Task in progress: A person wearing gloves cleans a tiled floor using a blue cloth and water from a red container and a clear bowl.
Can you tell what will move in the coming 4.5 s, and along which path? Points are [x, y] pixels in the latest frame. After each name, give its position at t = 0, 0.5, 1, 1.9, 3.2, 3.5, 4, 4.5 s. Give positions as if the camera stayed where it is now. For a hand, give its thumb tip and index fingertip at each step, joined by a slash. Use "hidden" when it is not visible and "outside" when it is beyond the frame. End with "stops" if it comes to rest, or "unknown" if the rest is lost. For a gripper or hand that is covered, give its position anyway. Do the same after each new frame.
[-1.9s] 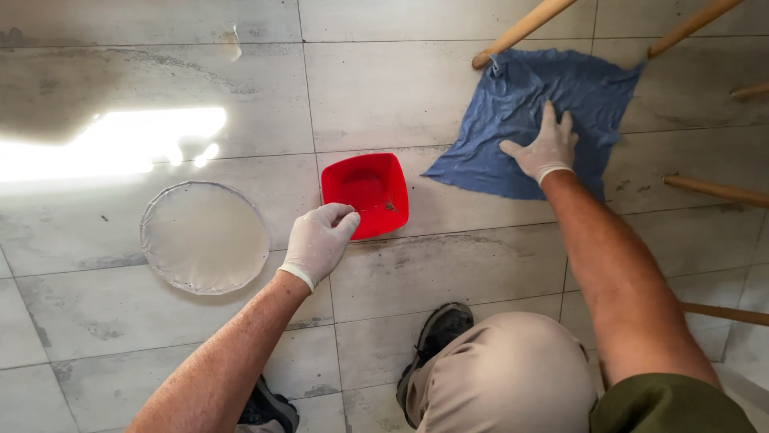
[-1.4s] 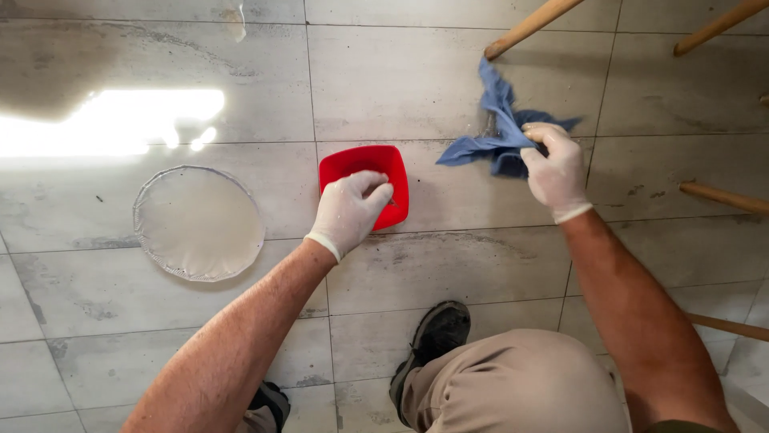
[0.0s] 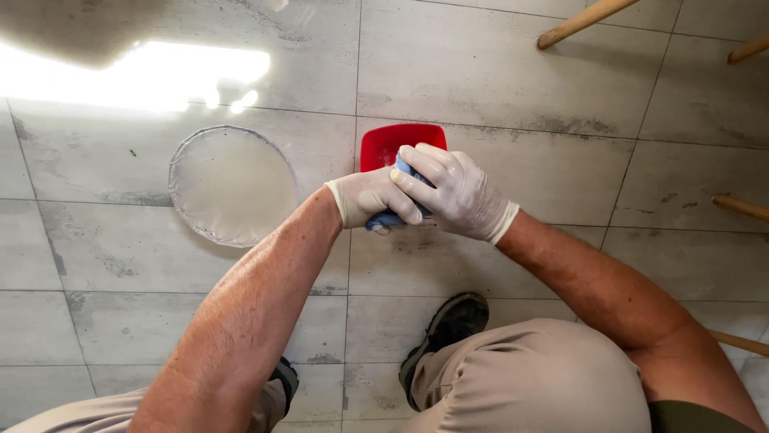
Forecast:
blue cloth: [395, 195] hidden hidden [425, 196] [419, 195] [417, 193] [481, 139] [480, 150]
clear patterned bowl: [233, 186] [233, 186] [233, 186] [233, 186] [233, 186] [233, 186] [233, 186] [250, 178]
left hand: [422, 220]/[419, 206] [406, 219]/[400, 198] [402, 190]/[401, 183] [421, 183]/[424, 181] [400, 172]/[410, 170] [398, 182]/[421, 144] [227, 169]/[195, 122] [191, 217]/[195, 193]
right hand: [424, 183]/[391, 170] [427, 176]/[421, 183] [422, 197]/[426, 187] [413, 221]/[434, 206] [405, 211]/[413, 206] [404, 206]/[423, 192] [473, 169]/[492, 136] [452, 141]/[468, 112]

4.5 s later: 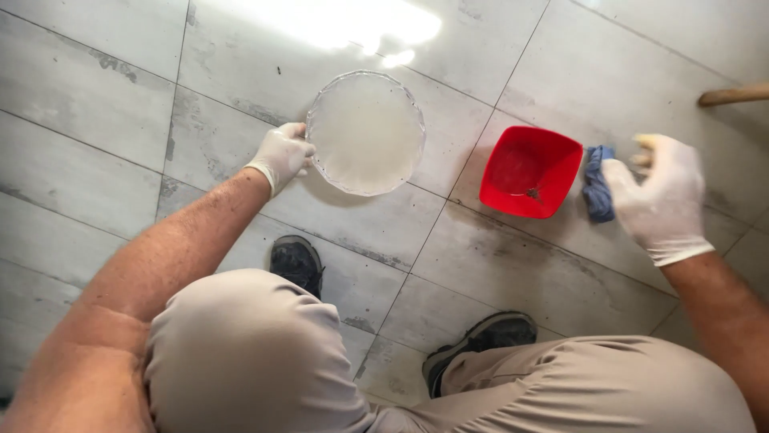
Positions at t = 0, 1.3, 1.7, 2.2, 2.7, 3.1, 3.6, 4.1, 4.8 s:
clear patterned bowl: [365, 133] [374, 134] [337, 131] outside hidden hidden hidden hidden hidden
left hand: [309, 150]/[316, 129] [322, 164]/[314, 111] [256, 181]/[239, 102] outside unknown
right hand: [607, 165]/[633, 142] [421, 156]/[419, 99] [405, 164]/[403, 86] unknown

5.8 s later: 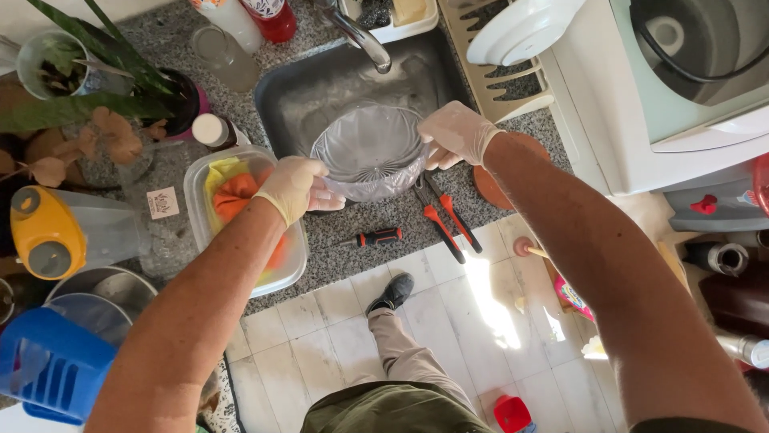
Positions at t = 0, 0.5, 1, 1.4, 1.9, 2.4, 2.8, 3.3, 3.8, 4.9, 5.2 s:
clear patterned bowl: [370, 153] [371, 148] [373, 134] [367, 116] [359, 111] [350, 103] [359, 133] [528, 258] outside [466, 399] [469, 390]
left hand: [329, 171]/[319, 167] [327, 153]/[318, 158] [314, 108]/[315, 143] [311, 106]/[318, 137] [311, 86]/[306, 140] [302, 87]/[299, 134] [308, 132]/[306, 133] [379, 286]/[361, 250] [393, 369]/[387, 355] [472, 394]/[466, 384] [490, 398]/[487, 387]
right hand: [422, 141]/[417, 142] [422, 126]/[420, 124] [429, 91]/[427, 109] [419, 100]/[421, 117] [406, 76]/[425, 117] [400, 79]/[410, 117] [424, 129]/[422, 107] [551, 297]/[571, 266] outside [470, 410]/[475, 397] [479, 412]/[482, 399]

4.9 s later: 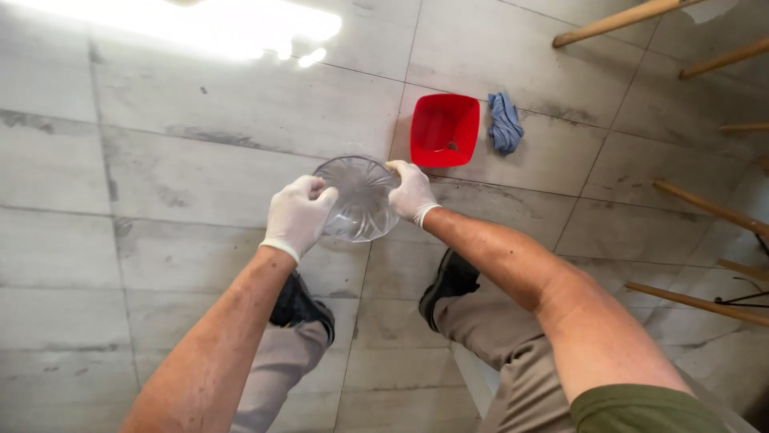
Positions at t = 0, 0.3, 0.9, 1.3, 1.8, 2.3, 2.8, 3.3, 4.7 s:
blue cloth: [505, 123] [505, 123] [497, 120] [511, 105] [523, 114] [368, 194] [358, 221] hidden [362, 206]
clear patterned bowl: [356, 198] [343, 184] stops
left hand: [334, 192]/[323, 186] [381, 152]/[369, 141] [388, 148]/[376, 136] [429, 149]/[423, 132] [469, 96]/[478, 79] [372, 188]/[376, 170] [363, 234]/[364, 206] [346, 203]/[341, 190] [351, 201]/[349, 192]
right hand: [396, 193]/[384, 169] [404, 181]/[395, 160] [500, 120]/[506, 100] [537, 105]/[543, 102] [559, 110]/[564, 102] [382, 208]/[378, 207] [359, 204]/[340, 188] [359, 204]/[360, 194] [362, 222]/[360, 217]

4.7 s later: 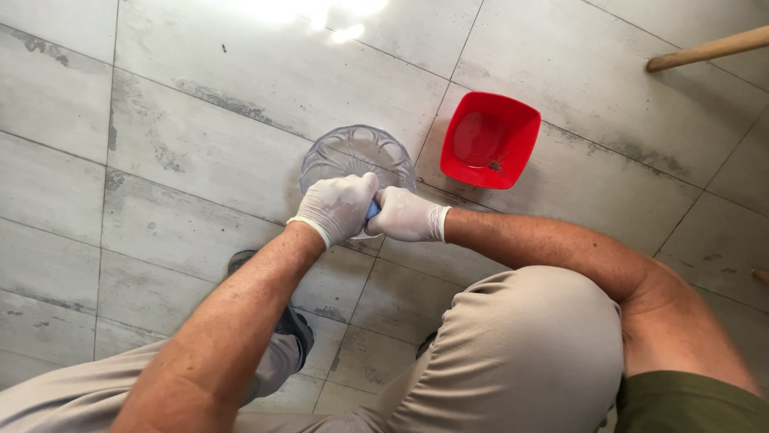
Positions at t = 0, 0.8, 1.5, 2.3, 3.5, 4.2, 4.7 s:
blue cloth: [373, 210] [374, 184] [400, 165] [431, 147] [633, 94] [631, 170] [550, 158]
red square container: [490, 141] [481, 141] [374, 24] [353, 27] stops
left hand: [363, 203]/[363, 192] [379, 215]/[348, 183] [394, 182]/[376, 154] [422, 135]/[426, 102] [602, 104]/[705, 17] [495, 151]/[514, 152] [468, 102]/[472, 112]
right hand: [366, 229]/[368, 223] [515, 113]/[509, 108] [429, 32]/[415, 37] [479, 97]/[467, 92] outside outside outside

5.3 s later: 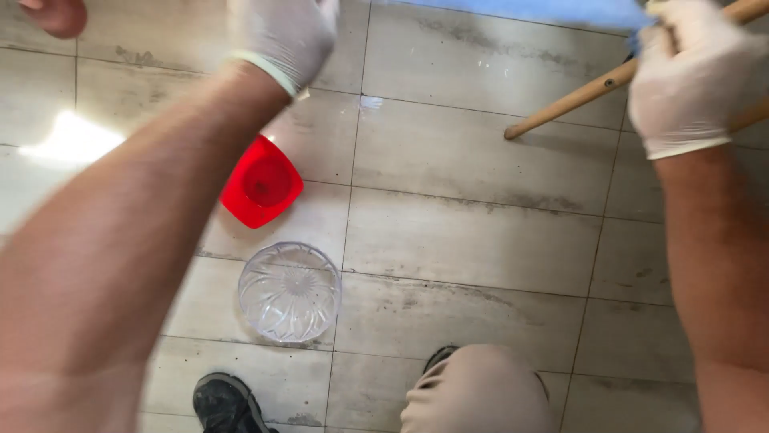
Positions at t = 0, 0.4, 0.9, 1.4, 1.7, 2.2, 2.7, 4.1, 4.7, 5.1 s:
blue cloth: [529, 10] [431, 60] [431, 60] [437, 62] [436, 66] [437, 44] [419, 43] [394, 182] [361, 263] [309, 288]
left hand: outside/[312, 27] [369, 186]/[360, 161] [354, 206]/[337, 131] [351, 207]/[339, 137] [350, 196]/[339, 140] [347, 207]/[337, 143] [351, 211]/[338, 142] [351, 168]/[354, 161] [336, 236]/[362, 251] [305, 297]/[309, 300]
right hand: [651, 23]/[651, 2] [458, 180]/[465, 161] [460, 98]/[491, 56] [492, 2]/outside [493, 1]/outside outside [388, 48]/outside [385, 198]/[368, 188] [358, 281]/[330, 266] [288, 337]/[272, 324]

